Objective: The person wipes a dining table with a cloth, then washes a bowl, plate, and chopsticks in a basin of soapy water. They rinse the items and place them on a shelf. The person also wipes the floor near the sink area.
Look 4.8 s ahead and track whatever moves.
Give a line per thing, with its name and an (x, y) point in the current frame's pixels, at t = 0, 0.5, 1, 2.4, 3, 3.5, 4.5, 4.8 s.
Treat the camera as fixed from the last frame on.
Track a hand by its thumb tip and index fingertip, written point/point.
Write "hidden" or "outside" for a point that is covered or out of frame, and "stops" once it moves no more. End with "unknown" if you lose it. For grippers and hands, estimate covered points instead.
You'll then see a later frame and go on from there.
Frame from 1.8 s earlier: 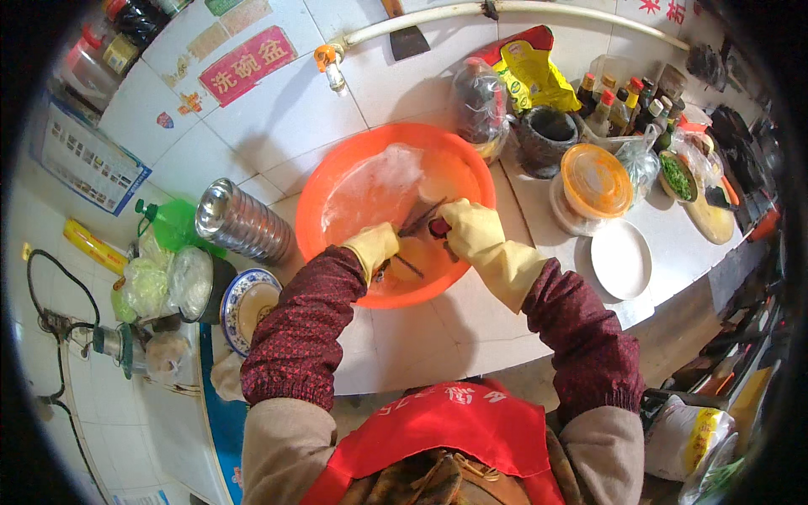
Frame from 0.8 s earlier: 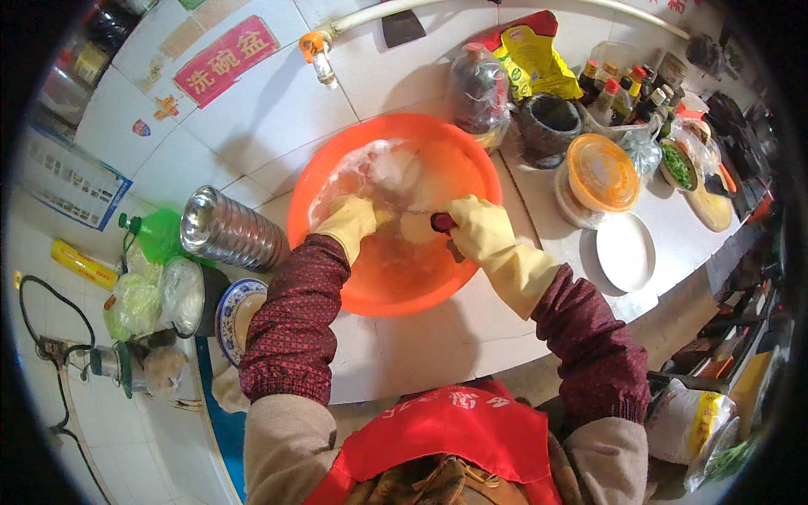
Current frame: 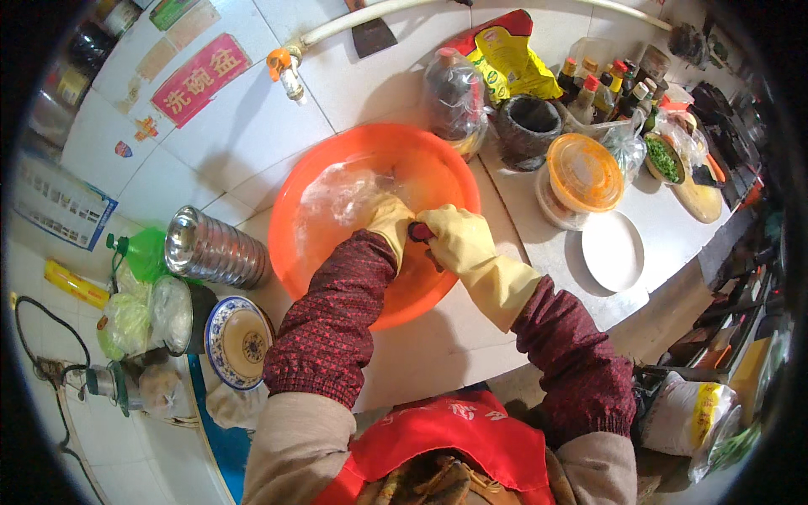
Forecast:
bunch of black chopsticks: hidden hidden (344, 212) (294, 221) (321, 188) (377, 211) (319, 181) (363, 167)
dark red dishrag: (420, 234) (418, 233) (422, 229) (369, 260) (394, 256) (410, 224) (397, 207) (397, 207)
left hand: (412, 229)/(407, 223) (370, 224)/(370, 216) (363, 206)/(370, 205) (271, 189)/(302, 185) (337, 180)/(351, 195) (389, 211)/(402, 220) (334, 214)/(337, 218) (375, 210)/(364, 194)
right hand: (433, 235)/(426, 229) (432, 239)/(425, 229) (435, 230)/(433, 228) (360, 267)/(359, 264) (392, 257)/(390, 257) (401, 211)/(406, 212) (378, 200)/(363, 182) (324, 147)/(322, 152)

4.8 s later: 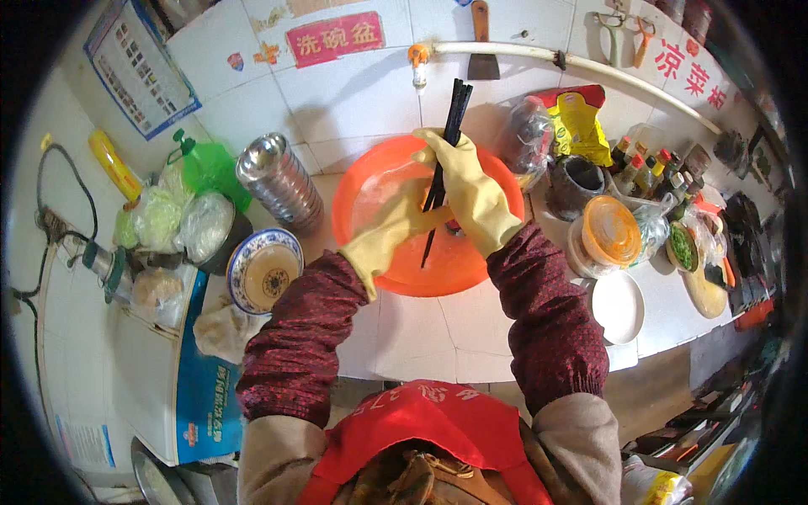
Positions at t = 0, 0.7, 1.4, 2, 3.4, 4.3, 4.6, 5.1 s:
bunch of black chopsticks: (444, 162) (410, 216) (434, 216) (386, 186) (111, 262) (120, 264) (113, 268) (115, 243)
left hand: (444, 198)/(436, 185) (390, 217)/(384, 235) (392, 213)/(388, 224) (346, 128)/(366, 125) (102, 247)/(112, 247) (105, 250)/(116, 246) (94, 259)/(106, 251) (114, 225)/(122, 222)
right hand: (421, 134)/(416, 138) (431, 238)/(435, 240) (431, 237)/(431, 233) (428, 224)/(434, 221) (482, 245)/(494, 255) (496, 248)/(506, 260) stops

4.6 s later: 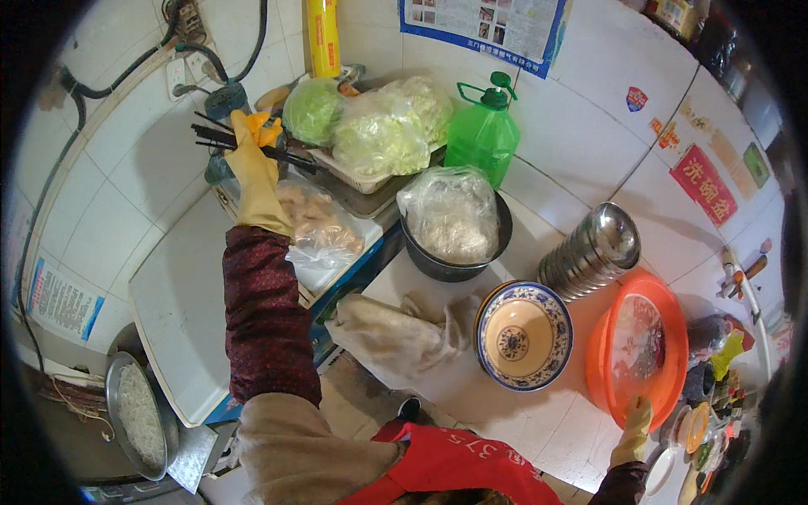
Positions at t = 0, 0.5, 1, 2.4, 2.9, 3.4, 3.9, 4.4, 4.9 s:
bunch of black chopsticks: (256, 148) (292, 120) (265, 144) (259, 132) (285, 118) (328, 150) (378, 169) (376, 160) (376, 160)
beige wiping cloth: (398, 340) (398, 340) (398, 340) (398, 340) (398, 340) (398, 340) (398, 340) (398, 340) (374, 333)
napa cabbage in a plastic bag: (389, 129) (389, 129) (389, 129) (383, 120) (381, 113) (378, 113) (380, 118) (371, 136) hidden
left hand: (234, 114)/(258, 117) (312, 97)/(318, 100) (249, 104)/(265, 121) (252, 104)/(271, 101) (299, 92)/(312, 118) (349, 131)/(357, 142) (404, 186)/(393, 166) (229, 194)/(245, 195) (209, 408)/(227, 411)
right hand: (636, 392)/(632, 402) (636, 395)/(633, 405) (637, 391)/(634, 399) (368, 153)/(403, 104) (372, 115)/(405, 94) (372, 112)/(406, 87) (373, 145)/(411, 99) (407, 245)/(425, 248) (390, 314)/(412, 314)

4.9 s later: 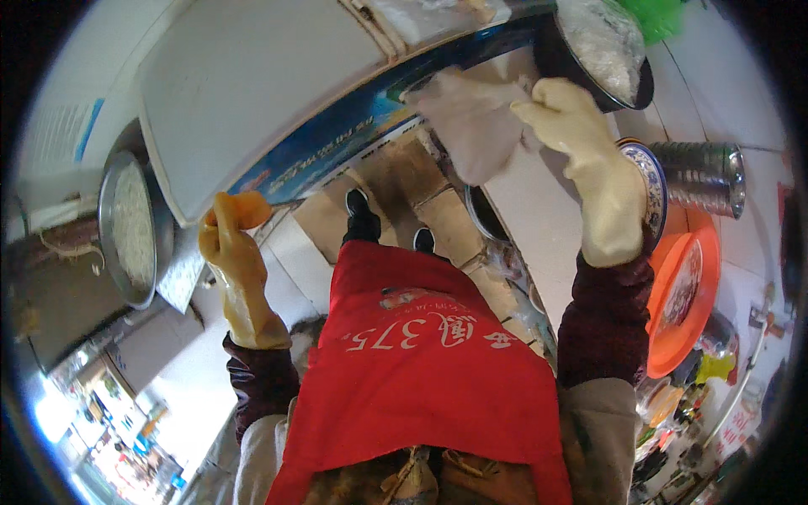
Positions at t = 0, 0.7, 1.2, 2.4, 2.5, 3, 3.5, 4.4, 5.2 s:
beige wiping cloth: (477, 120) (375, 226) (394, 218) (407, 186) (421, 181) (400, 186) (407, 157) (407, 199) (435, 171)
left hand: (216, 195)/(240, 199) (318, 295)/(335, 302) (392, 285)/(406, 292) (409, 254)/(416, 262) (411, 257)/(417, 264) (411, 254)/(419, 264) (407, 250)/(415, 261) (413, 255)/(419, 268) (410, 254)/(418, 267)
right hand: (512, 104)/(532, 116) (413, 209)/(431, 217) (414, 221)/(426, 221) (408, 188)/(411, 190) (415, 183)/(418, 182) (406, 195)/(401, 188) (407, 168)/(404, 157) (409, 210)/(406, 202) (428, 164)/(432, 151)

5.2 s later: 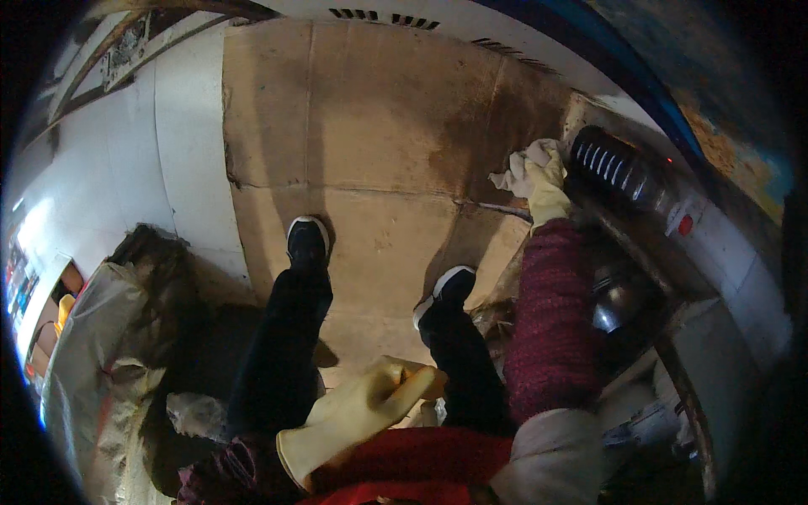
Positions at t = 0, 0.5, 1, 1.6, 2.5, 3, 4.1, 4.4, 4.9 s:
beige wiping cloth: (525, 168) (477, 149) (408, 410) hidden hidden hidden hidden hidden hidden
left hand: (426, 380)/(414, 384) (436, 377)/(427, 378) (292, 363)/(328, 364) (183, 407)/(210, 408) (111, 456)/(167, 467) unknown
right hand: (527, 148)/(543, 137) (465, 146)/(484, 136) (411, 385)/(400, 365) unknown

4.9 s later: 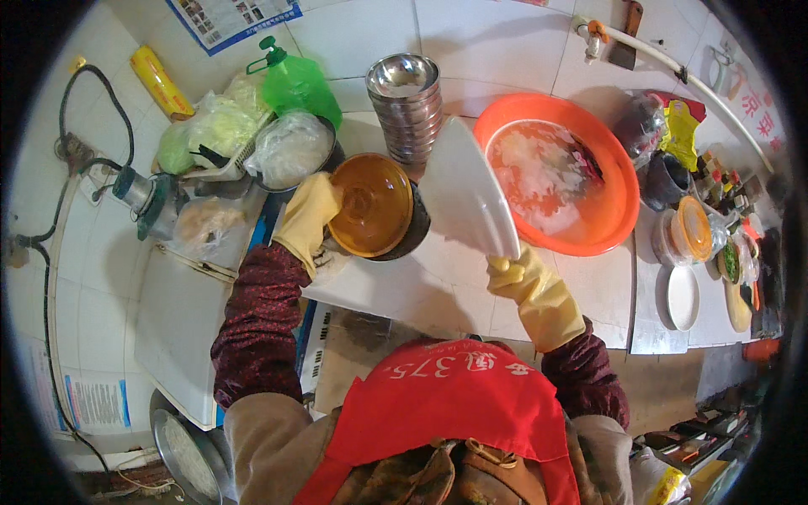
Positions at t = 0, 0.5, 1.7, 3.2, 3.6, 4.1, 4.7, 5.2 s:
blue-and-white patterned bowl: (470, 189) (459, 272) (435, 280) (407, 263) (608, 313) (694, 386) (737, 343) (725, 312)
amber-brown bowl: (370, 205) (358, 178) (401, 257) (395, 269) (623, 322) (706, 378) (746, 337) (743, 314)
gray-green patterned bowl: (407, 227) (407, 227) (407, 227) (626, 191) (652, 433) outside (715, 431) (731, 378)
left hand: (340, 188)/(328, 185) (324, 157)/(315, 141) (338, 236)/(342, 220) (362, 290)/(375, 271) (565, 321)/(570, 304) (674, 365)/(673, 364) (720, 334)/(718, 327) (719, 321)/(712, 308)
right hand: (495, 249)/(493, 251) (501, 284)/(489, 293) (460, 275)/(451, 265) (588, 216)/(574, 212) (605, 430)/(611, 423) (574, 493)/(580, 481) (689, 449)/(686, 446) (711, 396)/(709, 392)

